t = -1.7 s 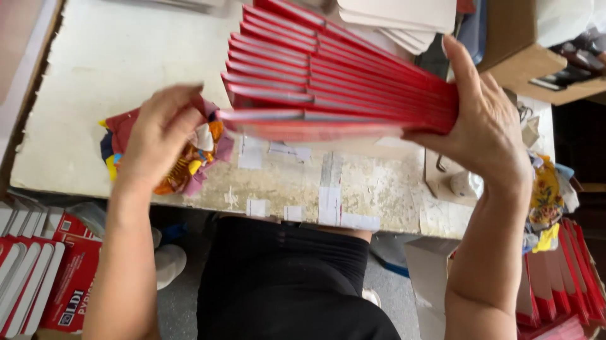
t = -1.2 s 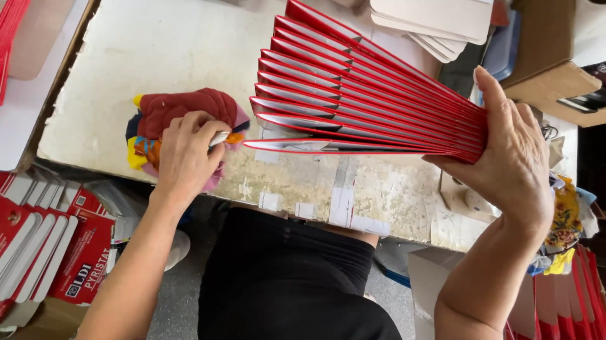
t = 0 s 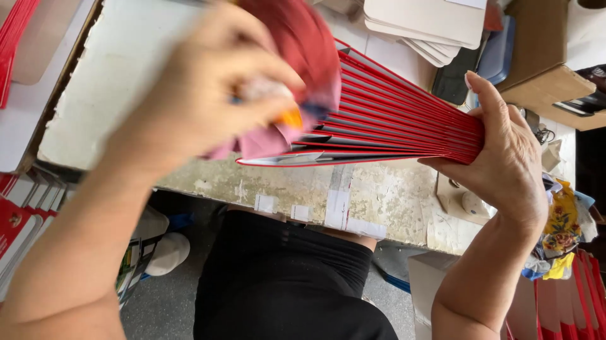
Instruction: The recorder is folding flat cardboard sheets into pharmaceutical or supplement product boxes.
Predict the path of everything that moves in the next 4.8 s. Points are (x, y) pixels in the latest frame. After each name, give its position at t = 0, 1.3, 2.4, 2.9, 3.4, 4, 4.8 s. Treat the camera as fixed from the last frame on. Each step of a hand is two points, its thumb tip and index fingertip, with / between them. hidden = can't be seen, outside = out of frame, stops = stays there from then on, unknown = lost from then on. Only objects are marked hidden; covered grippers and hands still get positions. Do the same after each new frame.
stack of folded red cartons: (369, 113) (365, 118) (363, 112) (362, 110) (374, 117) (363, 94) (365, 106)
round multicolored cloth pad: (270, 80) (303, 43) (271, 65) (286, 52) (294, 51) (210, 75) (210, 75)
left hand: (273, 82)/(274, 70) (343, 36)/(350, 36) (274, 88)/(280, 68) (296, 62)/(299, 53) (334, 87)/(335, 66) (228, 106)/(242, 88) (234, 120)/(248, 76)
right hand: (418, 164)/(475, 75) (423, 165)/(487, 78) (424, 162)/(484, 77) (424, 164)/(489, 76) (423, 165)/(488, 75) (421, 155)/(492, 66) (423, 161)/(506, 68)

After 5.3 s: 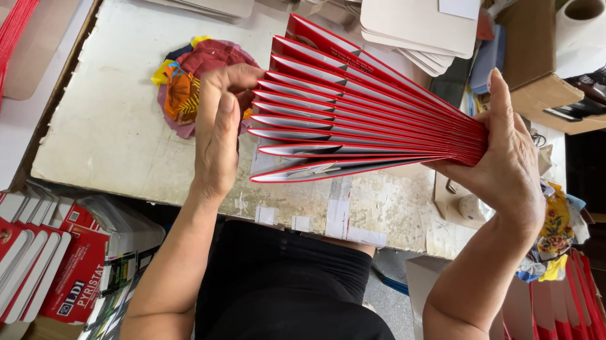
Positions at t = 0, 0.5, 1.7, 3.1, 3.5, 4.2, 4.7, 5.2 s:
stack of folded red cartons: (365, 113) (370, 135) (327, 152) (248, 154) (264, 98) (255, 93) (265, 117) (252, 125)
round multicolored cloth pad: (204, 83) (204, 83) (204, 83) (387, 121) (447, 159) (402, 128) (438, 194) (393, 156)
left hand: (223, 100)/(248, 76) (243, 196)/(265, 72) (255, 163)/(232, 89) (203, 184)/(203, 124) (289, 163)/(334, 87) (305, 166)/(326, 149) (291, 172)/(311, 159) (289, 185)/(317, 173)
right hand: (421, 163)/(501, 73) (428, 167)/(513, 77) (415, 204)/(524, 136) (391, 120)/(447, 61) (453, 164)/(537, 123) (390, 168)/(400, 101) (461, 192)/(479, 139) (395, 198)/(399, 170)

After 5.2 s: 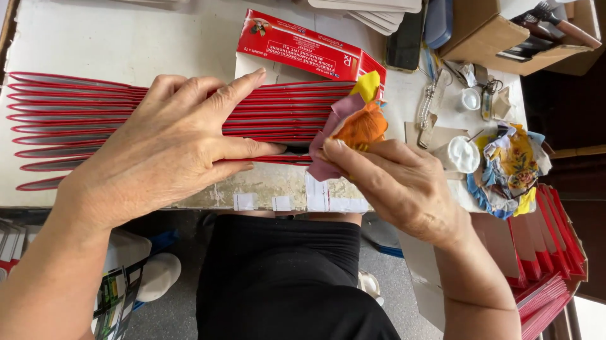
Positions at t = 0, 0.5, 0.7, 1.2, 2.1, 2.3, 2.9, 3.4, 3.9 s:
stack of folded red cartons: (189, 123) (189, 154) (178, 159) (187, 147) (179, 160) (193, 173) (141, 165) (1, 175) outside
round multicolored cloth pad: (350, 127) (389, 126) (326, 174) (326, 174) (326, 174) (326, 174) (326, 174) (326, 174) hidden
left hand: (244, 177)/(270, 159) (243, 204)/(273, 180) (231, 205)/(260, 183) (179, 191)/(173, 107) (79, 212)/outside (105, 223)/outside (36, 234)/(13, 208) outside outside
right hand: (351, 168)/(343, 140) (395, 139)/(429, 95) (337, 223)/(397, 93) (293, 159)/(329, 47) (308, 192)/(383, 89) (306, 170)/(385, 83) (235, 125)/(272, 31) (39, 174)/outside outside

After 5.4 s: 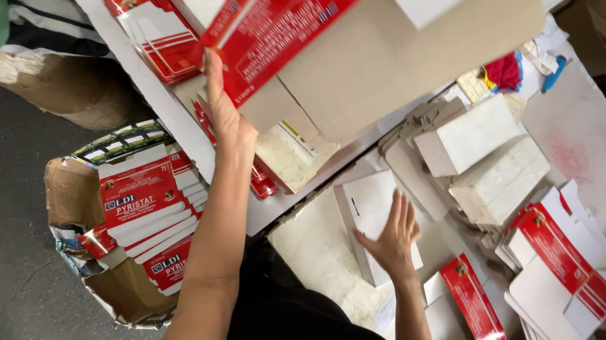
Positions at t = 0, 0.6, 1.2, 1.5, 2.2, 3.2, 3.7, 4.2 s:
stack of folded red cartons: (350, 57) (334, 50) (344, 62) (337, 71) (299, 84) (293, 93) (283, 97) (234, 115)
white rectangular box: (377, 225) (400, 213) (400, 213) (400, 213) (400, 213) (400, 213) (386, 249) (266, 85)
worn cream and orange box: (294, 153) (295, 156) (406, 88) (481, 72) (342, 51) (354, 47) stops
left hand: (211, 61)/(224, 50) (182, 86)/(204, 65) (215, 93)/(227, 85) (225, 92)/(227, 89) (233, 81)/(219, 76) (225, 76)/(210, 61) (227, 74)/(217, 58) (215, 75)/(216, 61)
right hand: (353, 233)/(401, 191) (273, 131)/(281, 93) (433, 84)/(413, 71) (510, 85)/(492, 66) (330, 79)/(368, 4) (357, 232)/(400, 186) (398, 244)/(402, 192) (256, 111)/(289, 23)

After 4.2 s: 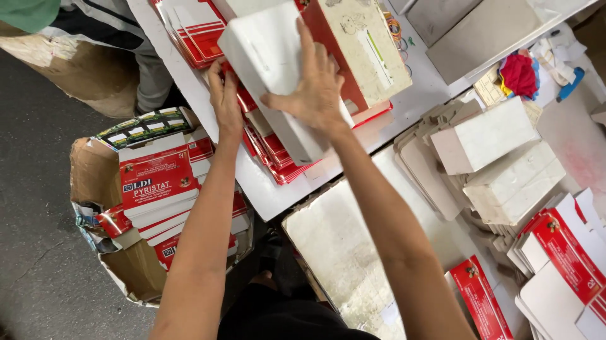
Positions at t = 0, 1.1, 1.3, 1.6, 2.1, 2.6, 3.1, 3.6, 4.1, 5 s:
stack of folded red cartons: (254, 109) (443, 146) (443, 146) (443, 146) (443, 146) (443, 146) (443, 146) (443, 146) (443, 146) hidden
white rectangular box: (282, 80) (353, 108) (353, 108) hidden hidden hidden hidden hidden hidden hidden
right hand: (269, 106)/(303, 21) (494, 295)/(531, 291) outside outside outside outside outside outside outside outside

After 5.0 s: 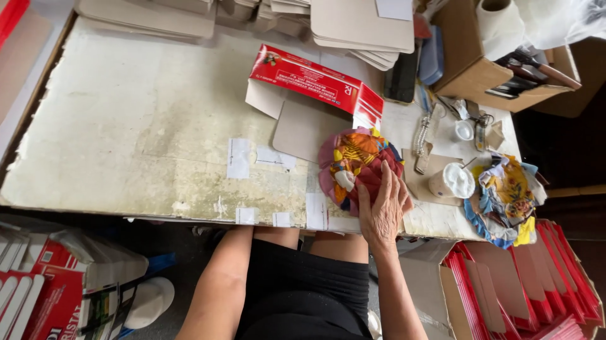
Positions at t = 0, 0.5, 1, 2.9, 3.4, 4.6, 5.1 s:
round multicolored cloth pad: (362, 170) (362, 170) (364, 172) (201, 121) stops
single folded red carton: (314, 96) (314, 96) (314, 96) (322, 187) (330, 240) stops
flat red and white carton sheet: (363, 21) (363, 21) (363, 21) (366, 42) (323, 151) (333, 164) (329, 169)
flat red and white carton sheet: hidden hidden hidden (358, 76) (339, 107) stops
right hand: (361, 186)/(388, 162) (355, 184)/(386, 159) (368, 191)/(397, 141) (419, 34)/(455, 1) (395, 185)/(420, 145) (385, 140)/(407, 113) (389, 151)/(392, 134)

